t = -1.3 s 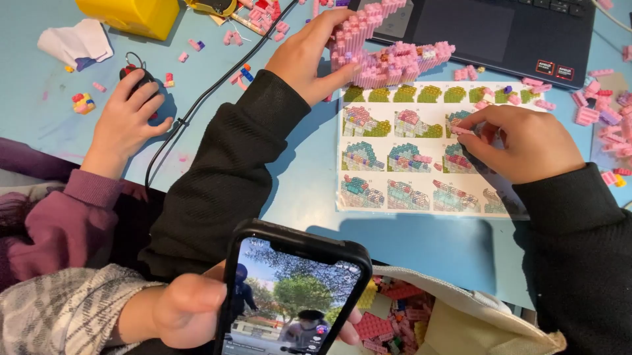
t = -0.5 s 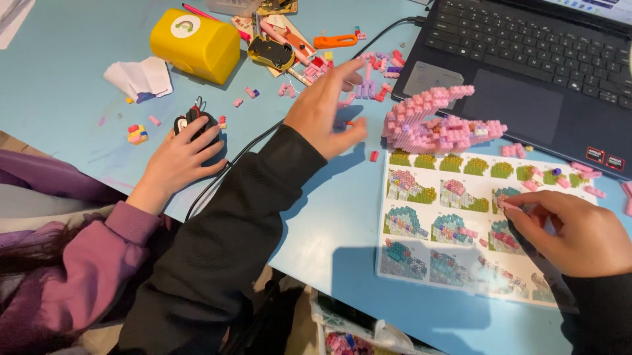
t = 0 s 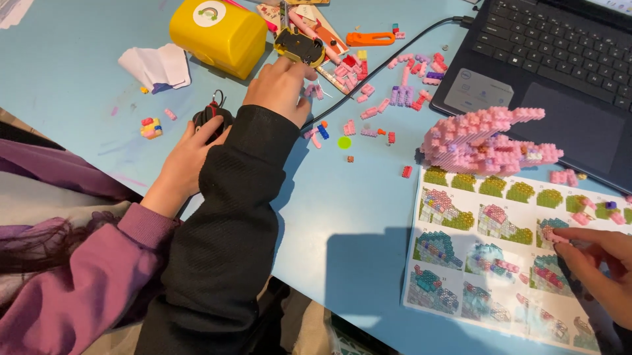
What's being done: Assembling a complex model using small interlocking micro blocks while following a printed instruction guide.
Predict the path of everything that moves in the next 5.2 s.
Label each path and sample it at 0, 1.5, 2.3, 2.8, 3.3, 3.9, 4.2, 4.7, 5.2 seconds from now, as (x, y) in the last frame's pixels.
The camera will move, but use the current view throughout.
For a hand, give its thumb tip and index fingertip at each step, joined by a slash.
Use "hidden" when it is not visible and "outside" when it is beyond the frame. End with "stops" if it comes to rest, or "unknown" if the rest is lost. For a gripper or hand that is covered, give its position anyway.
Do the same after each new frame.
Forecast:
small pink micro brick: (555, 237) (549, 233) (512, 267) (526, 261) (522, 261) (527, 259) (521, 255) (507, 258) (518, 264)
small pink micro brick: hidden hidden (519, 267) (519, 259) (516, 257) (522, 256) (516, 251) (503, 254) (512, 261)
left hand: (300, 97)/(309, 76) (368, 90)/(371, 87) (518, 274)/(546, 243) (524, 267)/(540, 238) (511, 260)/(531, 239) (525, 262)/(536, 249) (519, 252)/(519, 247) (497, 246)/(496, 251) (509, 261)/(504, 261)
right hand: (554, 250)/(549, 230) (565, 249)/(553, 221) (526, 276)/(507, 253) (524, 263)/(521, 254) (518, 270)/(523, 263) (522, 270)/(526, 262) (519, 269)/(526, 262) (506, 267)/(518, 263) (517, 273)/(525, 266)

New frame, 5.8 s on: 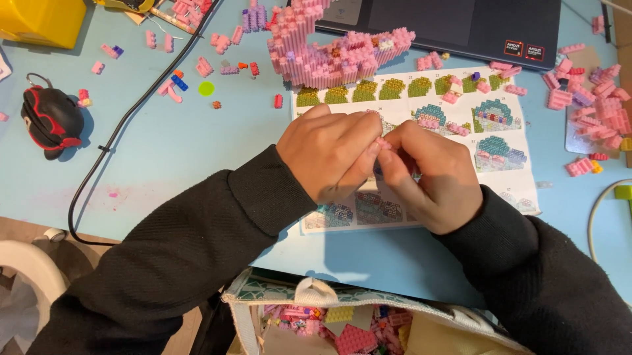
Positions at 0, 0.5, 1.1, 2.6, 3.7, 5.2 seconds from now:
small pink micro brick: (383, 144) (380, 140) (390, 127) (394, 138) (382, 153) (390, 120)
small pink micro brick: (379, 142) (382, 135) (386, 126) (387, 135) hidden (386, 118)
left hand: (373, 141)/(359, 148) (373, 124)/(367, 152) (379, 129)/(372, 146) (382, 138)/(378, 134) (373, 142)/(361, 173) (381, 120)/(387, 119)
right hand: (385, 153)/(388, 166) (383, 140)/(387, 125) (395, 136)/(400, 126) (397, 148)/(401, 143) (382, 154)/(407, 171) (395, 136)/(395, 126)

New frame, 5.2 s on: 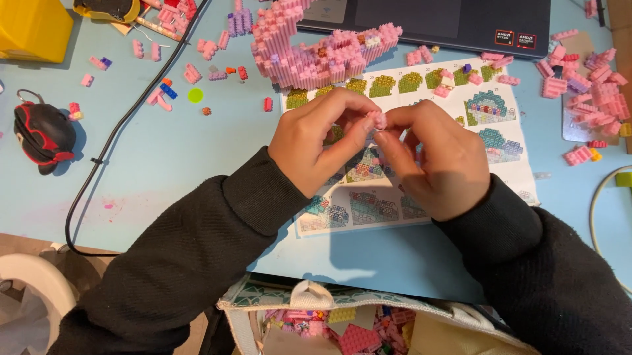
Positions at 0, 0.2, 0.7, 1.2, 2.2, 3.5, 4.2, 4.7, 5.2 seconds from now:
small pink micro brick: (379, 119) (383, 113) (384, 117) (367, 142) (366, 147) (384, 129) (380, 136) (464, 65) (414, 107)
small pink micro brick: (374, 117) (377, 115) (378, 121) (361, 143) (360, 146) (377, 127) (379, 151) (381, 167) (362, 130)
left hand: (368, 120)/(375, 119) (377, 125)/(368, 132) (373, 131)/(379, 127) (356, 142)/(348, 148) (349, 146)/(343, 151) (373, 122)/(372, 123) (351, 135)/(356, 140) (360, 176)/(360, 189) (353, 130)/(360, 138)
right hand: (385, 135)/(385, 125) (399, 118)/(399, 115) (386, 120)/(389, 118) (375, 151)/(379, 143) (369, 154)/(373, 154) (386, 140)/(395, 142) (386, 137)/(400, 157) (467, 70)/(454, 97) (419, 111)/(391, 129)

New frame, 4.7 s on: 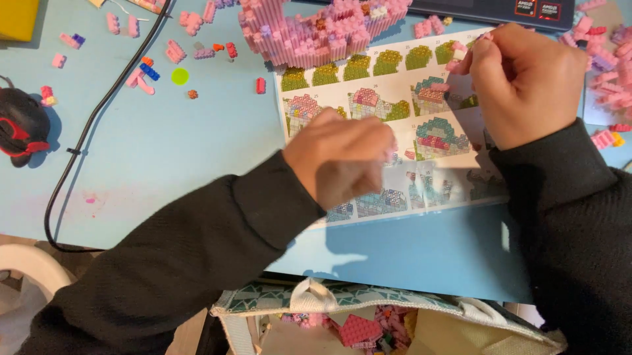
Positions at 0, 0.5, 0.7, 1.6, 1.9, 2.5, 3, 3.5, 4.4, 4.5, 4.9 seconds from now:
small pink micro brick: (486, 37) (431, 87) (431, 88) (396, 118) (403, 129) (402, 140) (394, 147) (398, 138) (393, 141) stops
small pink micro brick: (391, 155) (372, 112) (375, 114) (386, 143) (389, 150) (383, 156) (377, 158) stops
left hand: (366, 164)/(366, 179) (361, 114)/(368, 122) (363, 116)/(366, 126) (384, 121)/(379, 125) (385, 158)/(381, 142) (372, 156)/(379, 148) (366, 159)/(366, 147) (291, 121)/(301, 107) (349, 182)/(361, 160) (351, 193)/(361, 164) (409, 260)/(393, 184)
right hand: (489, 44)/(472, 75) (437, 91)/(403, 111) (436, 91)/(400, 112) (391, 129)/(393, 109) (402, 133)/(402, 122) (416, 142)/(398, 135) (402, 159)/(394, 139) (406, 150)/(401, 130) (406, 155)/(393, 133) (405, 156)/(391, 134) (403, 147)/(384, 128)

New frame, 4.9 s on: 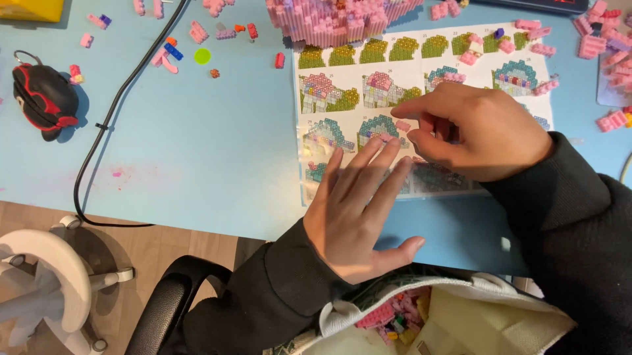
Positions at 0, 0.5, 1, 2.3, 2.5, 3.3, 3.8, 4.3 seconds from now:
small pink micro brick: (403, 125) (398, 131) (399, 132) (406, 139) (409, 138) (404, 125) (400, 119) (399, 121)
small pink micro brick: (391, 139) (389, 139) (394, 141) (391, 143) (386, 137) (394, 125) stops
left hand: (422, 238)/(409, 162) (419, 236)/(402, 158) (416, 228)/(393, 155) (414, 225)/(390, 151) (389, 199)/(378, 140) (391, 141)/(388, 118) (355, 131)/(376, 93) (371, 142)/(386, 97)
right hand: (416, 130)/(397, 112) (410, 137)/(396, 120) (410, 138)/(393, 123) (410, 146)/(408, 132) (411, 145)/(408, 132) (409, 134)/(413, 121) (405, 125)/(407, 111) (403, 123)/(405, 114)

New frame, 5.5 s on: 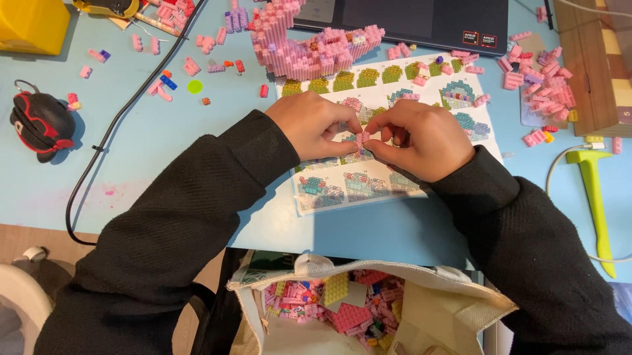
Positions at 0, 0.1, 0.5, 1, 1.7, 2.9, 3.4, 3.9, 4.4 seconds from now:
small pink micro brick: (365, 139) (365, 139) (366, 137) (366, 138) (362, 136) (373, 161) hidden hidden hidden
small pink micro brick: (359, 141) (360, 141) (360, 139) (360, 140) (356, 138) (368, 162) hidden hidden hidden
canvas tote bag of blocks: (365, 309) (365, 309) (365, 309) (365, 309) (365, 309) (365, 309) (358, 327) (347, 309) (346, 328)
left hand: (352, 144)/(351, 134) (352, 143)/(352, 134) (352, 142)/(352, 133) (351, 144)/(351, 135) (349, 141)/(353, 132) (268, 267)/(273, 255) (213, 325)/(263, 307) outside/(267, 301) outside/(262, 324)
right hand: (374, 141)/(371, 130) (374, 141)/(371, 130) (375, 141)/(371, 130) (373, 142)/(371, 131) (365, 144)/(380, 146) (404, 186)/(408, 138) (329, 326)/(328, 322) (316, 304)/(287, 253) (310, 290)/(308, 279)

